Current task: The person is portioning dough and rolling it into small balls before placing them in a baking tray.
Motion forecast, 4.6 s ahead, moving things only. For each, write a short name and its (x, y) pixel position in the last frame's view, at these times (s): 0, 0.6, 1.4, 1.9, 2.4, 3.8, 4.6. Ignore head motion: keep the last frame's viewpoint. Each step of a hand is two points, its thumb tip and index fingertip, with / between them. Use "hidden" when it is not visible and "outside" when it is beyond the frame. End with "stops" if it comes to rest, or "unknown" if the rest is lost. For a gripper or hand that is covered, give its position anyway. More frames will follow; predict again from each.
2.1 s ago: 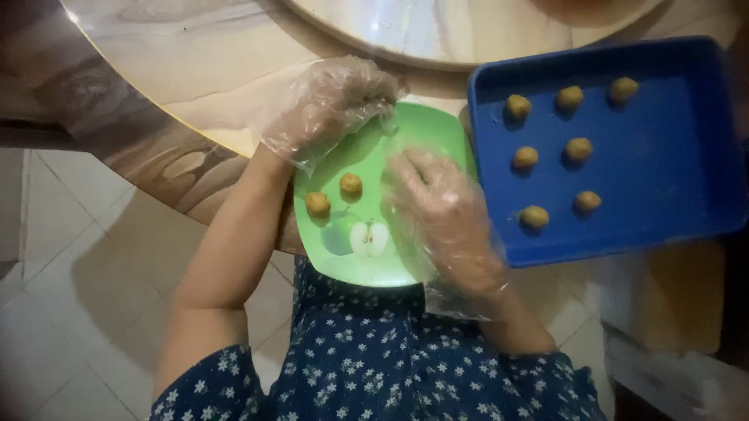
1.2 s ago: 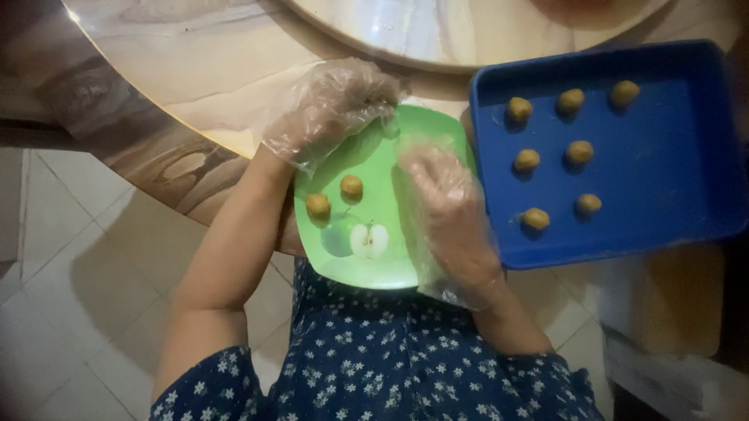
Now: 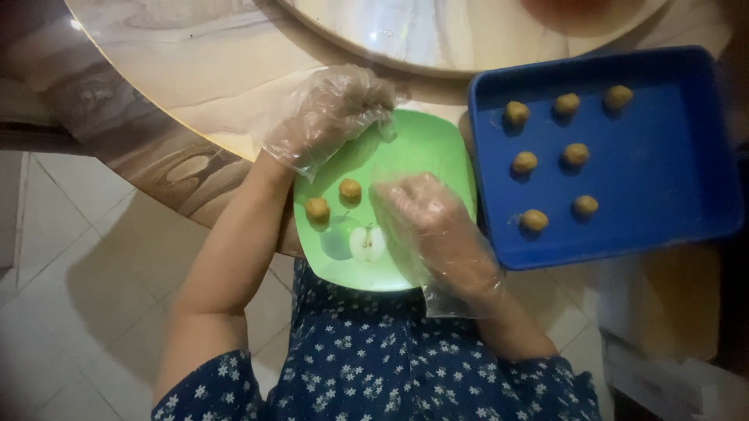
right hand: (399, 206)/(377, 184) (392, 197)/(384, 174) (411, 191)/(393, 160) (395, 207)/(380, 177) (389, 199)/(385, 173) (427, 200)/(395, 159) (393, 202)/(386, 176)

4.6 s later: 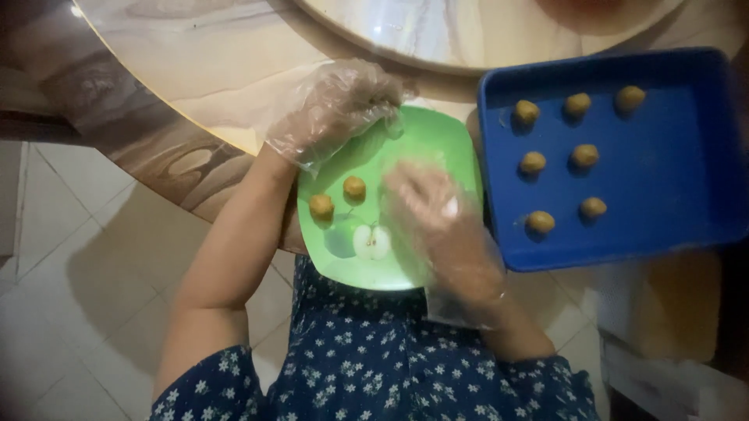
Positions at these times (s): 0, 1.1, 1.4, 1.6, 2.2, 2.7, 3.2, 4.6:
right hand: (399, 199)/(392, 173) (399, 220)/(370, 196) (404, 204)/(391, 179) (405, 210)/(377, 182) (408, 190)/(371, 169) (409, 194)/(399, 162) (407, 195)/(402, 172) (398, 199)/(386, 170)

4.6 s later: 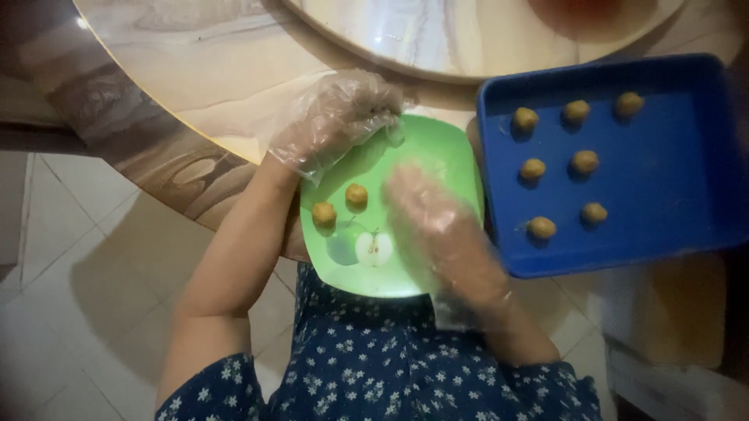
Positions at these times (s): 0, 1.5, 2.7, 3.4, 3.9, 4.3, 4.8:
right hand: (399, 206)/(387, 178) (394, 212)/(382, 193) (391, 227)/(378, 203) (390, 212)/(384, 191) (385, 221)/(372, 200) (381, 206)/(379, 192) (381, 214)/(382, 186)

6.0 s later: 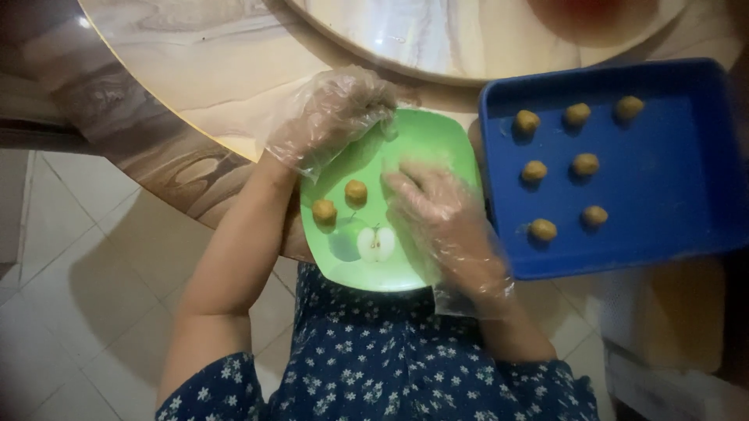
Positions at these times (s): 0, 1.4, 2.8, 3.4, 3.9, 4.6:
right hand: (395, 196)/(391, 172) (406, 192)/(407, 170) (386, 231)/(377, 215) (395, 220)/(402, 194) (390, 241)/(384, 214) (524, 201)/(522, 187)

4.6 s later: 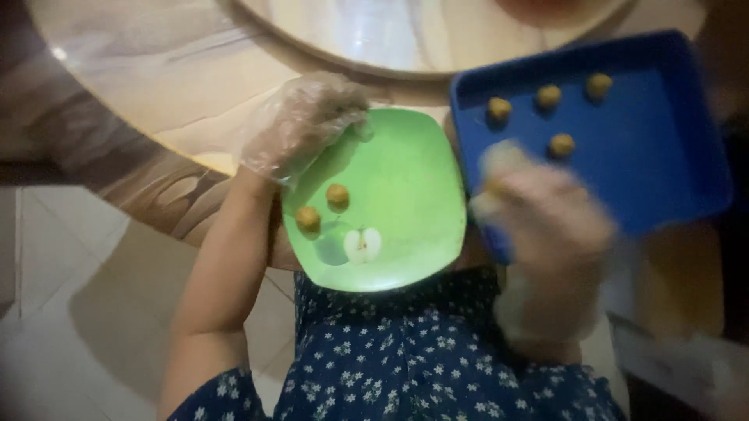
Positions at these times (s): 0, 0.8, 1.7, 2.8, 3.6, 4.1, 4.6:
small yellow dough ball: (494, 187) hidden (608, 135) stops
right hand: (500, 185)/(495, 171) (608, 138)/(612, 131) (358, 231)/(330, 194) (360, 216)/(337, 197) (377, 201)/(353, 181) (369, 220)/(351, 199) (370, 199)/(364, 179)

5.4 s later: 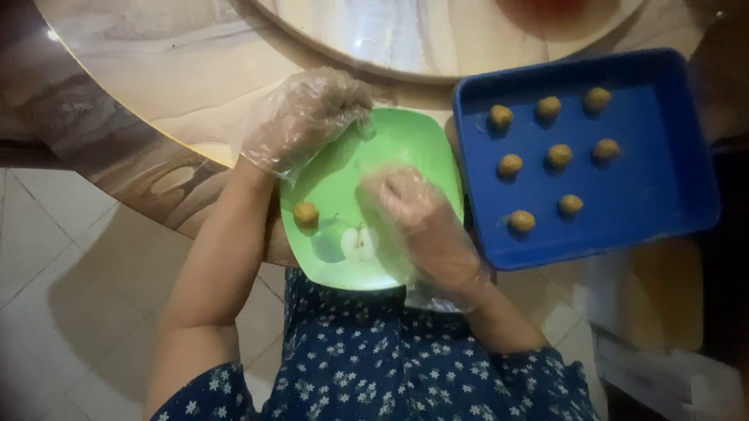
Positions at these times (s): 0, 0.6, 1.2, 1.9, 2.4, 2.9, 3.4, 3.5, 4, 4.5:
right hand: (376, 193)/(371, 178) (381, 203)/(365, 160) (384, 209)/(357, 168) (370, 219)/(365, 203) (360, 228)/(338, 206) (388, 208)/(366, 189) (370, 216)/(350, 187) (367, 225)/(350, 190) (378, 221)/(368, 199) (362, 227)/(357, 191)

